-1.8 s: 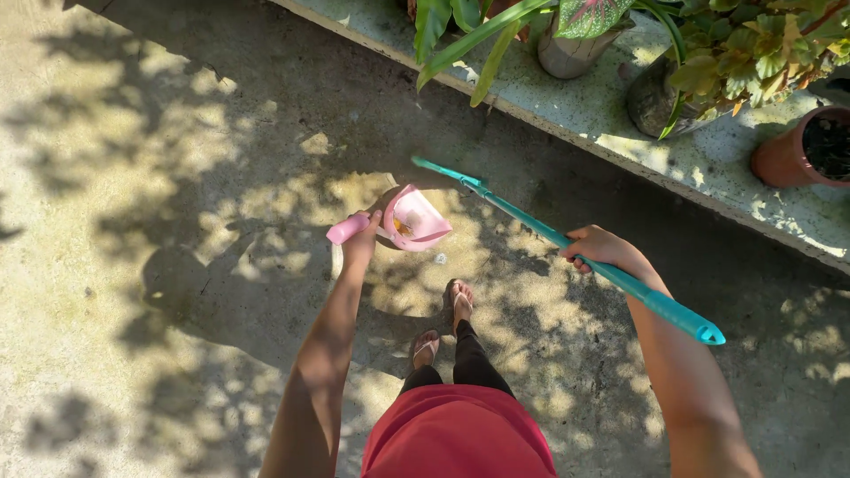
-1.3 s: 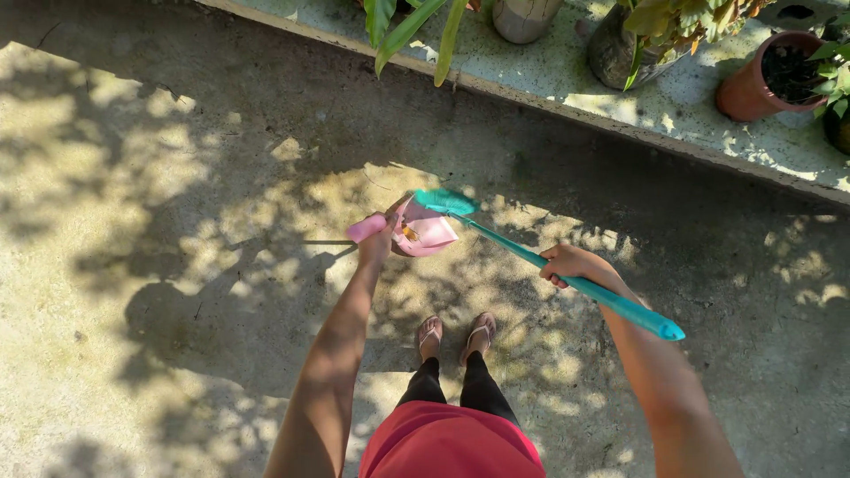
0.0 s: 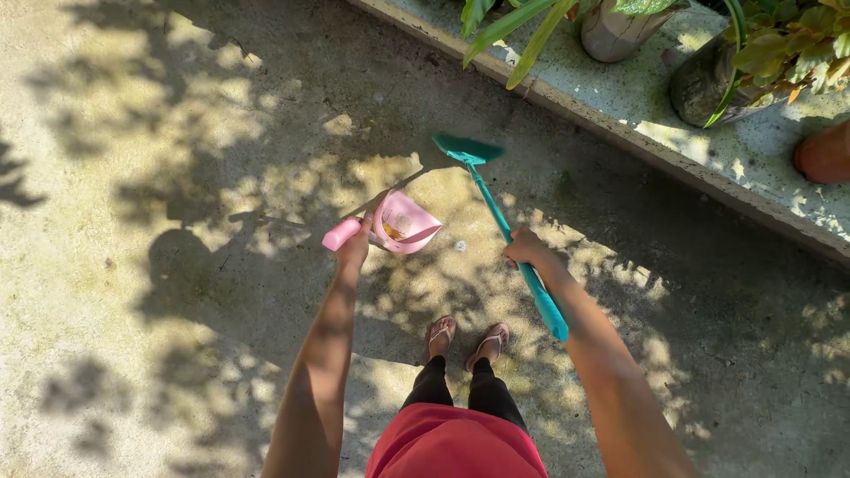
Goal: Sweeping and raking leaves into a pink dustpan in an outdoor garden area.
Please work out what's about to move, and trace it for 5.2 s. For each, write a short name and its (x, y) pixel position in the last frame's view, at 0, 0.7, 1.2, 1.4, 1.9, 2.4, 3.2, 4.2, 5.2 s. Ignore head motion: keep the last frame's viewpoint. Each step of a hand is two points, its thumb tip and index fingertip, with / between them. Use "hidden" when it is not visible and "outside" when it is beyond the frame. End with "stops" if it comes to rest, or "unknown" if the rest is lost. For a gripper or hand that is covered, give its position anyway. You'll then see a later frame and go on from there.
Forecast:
pink long-handled dustpan: (404, 223) (450, 276) (443, 275) (415, 276) (294, 266) (257, 255) (203, 229) (148, 325) (151, 337)
teal plastic broom: (506, 232) (575, 293) (604, 328) (585, 292) (446, 221) (382, 215) (306, 118) (201, 240) (198, 237)
left hand: (371, 214)/(367, 226) (421, 267)/(414, 278) (404, 276)/(398, 279) (366, 278)/(364, 285) (246, 280)/(247, 290) (202, 266)/(205, 278) (164, 262)/(170, 272) (114, 373)/(132, 378) (116, 367)/(133, 371)
right hand: (507, 254)/(516, 234) (563, 314)/(567, 322) (608, 352)/(602, 333) (586, 309)/(583, 302) (444, 238)/(447, 241) (388, 229)/(389, 215) (307, 126)/(308, 123) (210, 248)/(216, 241) (205, 245)/(205, 241)

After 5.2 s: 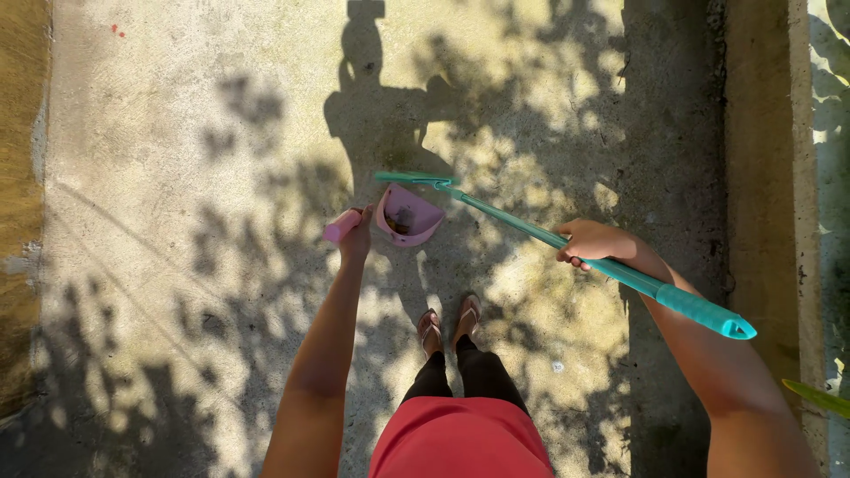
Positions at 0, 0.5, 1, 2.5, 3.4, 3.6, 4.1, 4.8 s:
pink long-handled dustpan: (408, 216) (393, 193) (368, 186) (479, 177) (682, 80) (684, 76) (690, 38) (657, 0)
teal plastic broom: (555, 242) (518, 221) (504, 231) (623, 298) (750, 203) (740, 195) (760, 134) (757, 67)
left hand: (371, 206)/(369, 218) (364, 188)/(359, 199) (338, 174)/(332, 182) (449, 143)/(436, 151) (671, 54)/(652, 61) (681, 44)/(663, 50) (667, 9)/(650, 19) outside
right hand: (559, 258)/(548, 244) (519, 238)/(525, 239) (495, 245)/(501, 238) (610, 309)/(614, 305) (739, 202)/(738, 206) (739, 202)/(730, 208) (741, 145)/(739, 154) (748, 82)/(749, 89)

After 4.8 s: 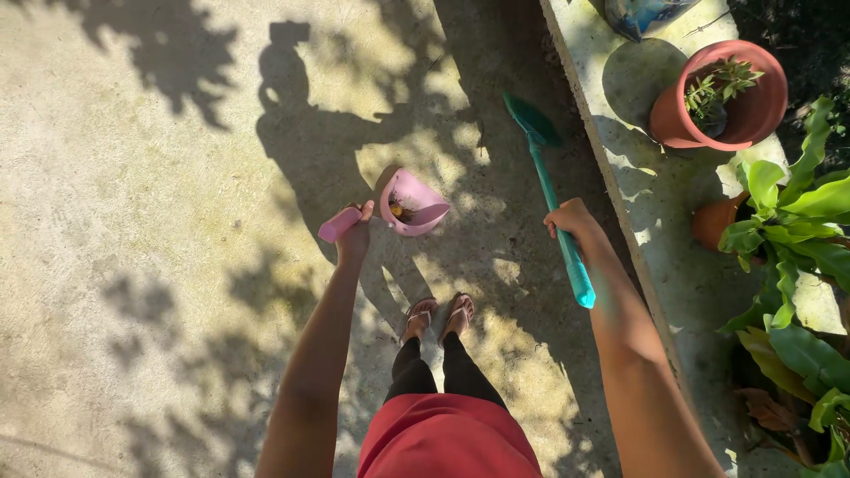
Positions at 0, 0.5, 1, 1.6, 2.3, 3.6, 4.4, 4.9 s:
pink long-handled dustpan: (413, 204) (404, 202) (404, 205) (405, 198) (387, 43) outside outside (349, 15)
teal plastic broom: (551, 202) (563, 206) (573, 225) (566, 206) (528, 20) outside (485, 61) (417, 88)
left hand: (372, 202)/(365, 217) (373, 198)/(365, 214) (375, 203)/(369, 213) (369, 185)/(366, 199) (346, 36)/(344, 53) outside outside outside
right hand: (547, 221)/(552, 224) (563, 220)/(564, 213) (575, 242)/(566, 233) (567, 219)/(563, 220) (524, 36)/(529, 43) outside (479, 69)/(485, 67) (411, 96)/(419, 99)

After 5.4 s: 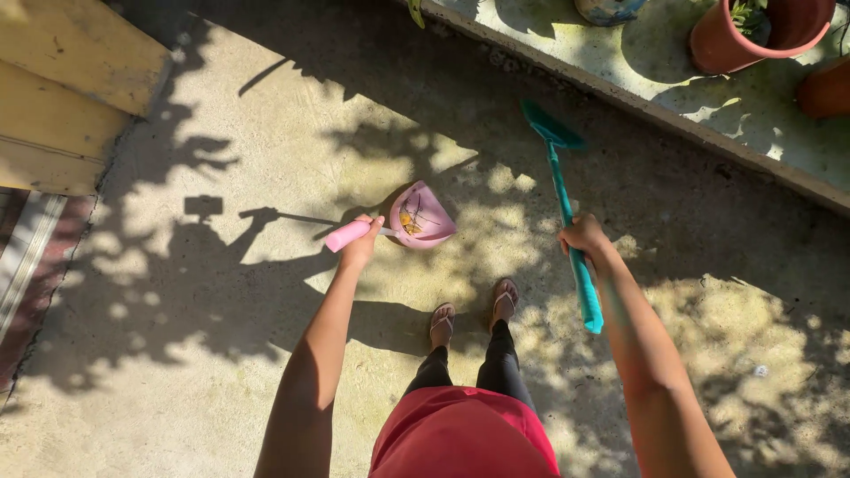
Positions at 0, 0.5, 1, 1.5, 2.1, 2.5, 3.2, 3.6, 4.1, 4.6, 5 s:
pink long-handled dustpan: (420, 216) (437, 223) (486, 251) (611, 276) (743, 331) (815, 350) outside outside outside outside outside
teal plastic broom: (567, 215) (614, 287) (607, 340) (749, 423) (779, 459) outside outside outside outside outside outside
left hand: (382, 218)/(376, 230) (407, 230)/(399, 240) (459, 240)/(449, 247) (578, 258)/(563, 260) (732, 304)/(715, 304) (815, 307)/(794, 305) outside outside outside outside outside
right hand: (558, 236)/(561, 240) (612, 301)/(609, 298) (610, 345)/(602, 344) (738, 432)/(734, 432) (777, 471)/(772, 470) outside outside outside outside outside outside

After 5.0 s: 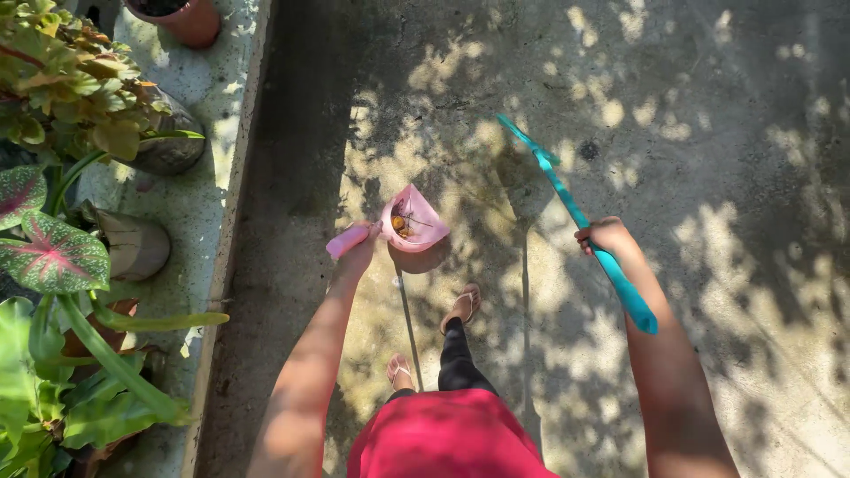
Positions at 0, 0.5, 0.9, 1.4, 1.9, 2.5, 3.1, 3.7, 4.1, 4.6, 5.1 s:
pink long-handled dustpan: (413, 220) (474, 168) (492, 129) (507, 103) (590, 59) (618, 31) outside outside outside outside outside
teal plastic broom: (580, 222) (575, 210) (633, 168) (647, 161) (722, 150) (758, 85) (648, 33) outside outside outside outside
left hand: (381, 226)/(377, 233) (454, 164)/(445, 173) (466, 124)/(456, 133) (487, 83)/(480, 91) (568, 41)/(553, 49) (600, 7)/(587, 12) outside outside outside outside outside
right hand: (576, 232)/(579, 238) (581, 223)/(583, 228) (626, 180)/(626, 182) (647, 168)/(635, 168) (713, 158)/(711, 161) (753, 90)/(744, 94) (650, 42)/(655, 42) outside outside outside outside

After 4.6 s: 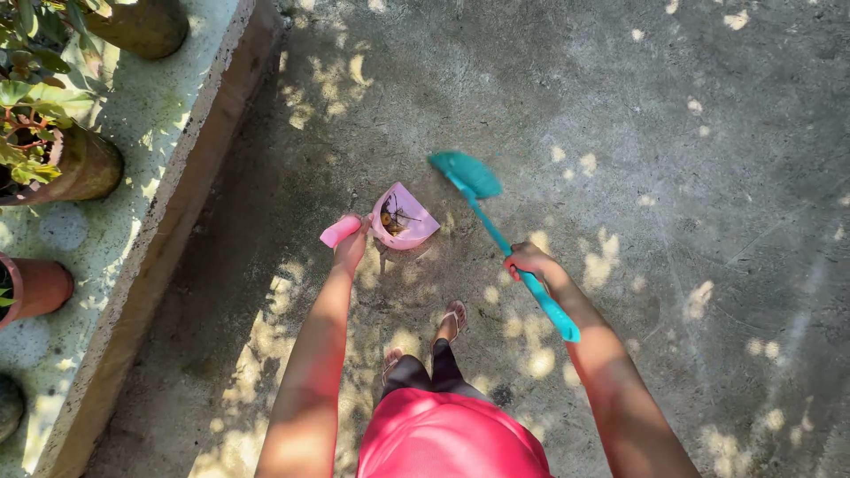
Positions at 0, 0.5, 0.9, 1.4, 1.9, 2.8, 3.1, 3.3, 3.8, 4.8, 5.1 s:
pink long-handled dustpan: (402, 219) (375, 183) (349, 131) (316, 93) (278, 71) (255, 106) (248, 116) (242, 129) (241, 160) (277, 129) (328, 62)
teal plastic broom: (505, 247) (543, 165) (469, 148) (441, 10) (398, 2) outside (286, 13) (278, 59) (285, 72) (386, 34) outside
left hand: (372, 216)/(364, 222) (333, 179)/(330, 192) (319, 135)/(315, 147) (275, 103)/(275, 119) (252, 87)/(258, 101) (227, 136)/(235, 145) (223, 144)/(235, 154) (225, 157)/(235, 169) (222, 190)/(237, 198) (259, 142)/(265, 155) (311, 68)/(314, 88)
right hand: (504, 265)/(508, 264) (540, 175)/(540, 178) (474, 159)/(478, 161) (440, 20)/(438, 16) (405, 5)/(401, 15) outside (280, 25)/(280, 23) (293, 65)/(299, 63) (296, 80)/(300, 77) (396, 36)/(389, 42) (475, 4)/(479, 7)

